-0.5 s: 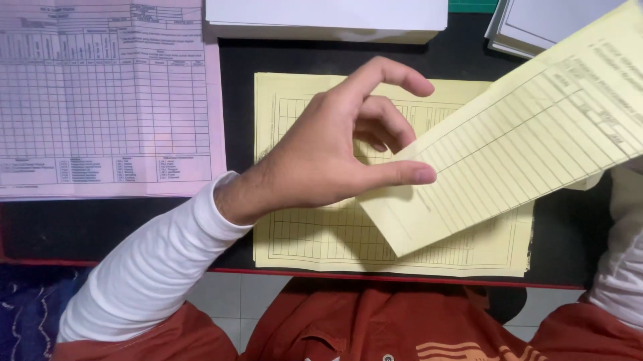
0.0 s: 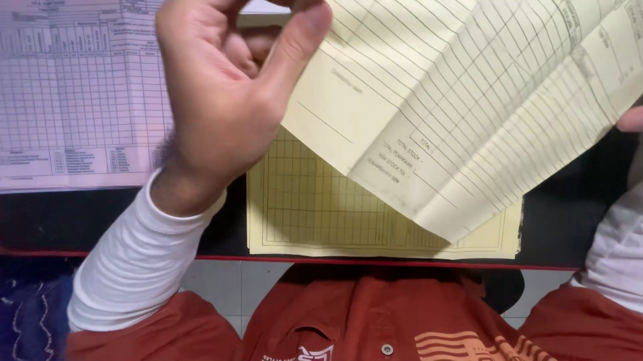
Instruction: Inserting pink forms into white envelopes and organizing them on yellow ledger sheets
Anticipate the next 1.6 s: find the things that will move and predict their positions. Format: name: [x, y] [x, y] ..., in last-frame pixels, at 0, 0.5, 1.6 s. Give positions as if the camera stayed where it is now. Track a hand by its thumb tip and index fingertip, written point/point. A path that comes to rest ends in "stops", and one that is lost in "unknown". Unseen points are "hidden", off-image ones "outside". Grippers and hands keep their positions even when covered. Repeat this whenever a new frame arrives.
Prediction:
creased yellow ledger sheet: [467, 95] [437, 146] [403, 163]
left hand: [329, 7]/outside [274, 178]/[293, 163] [418, 258]/[459, 184]

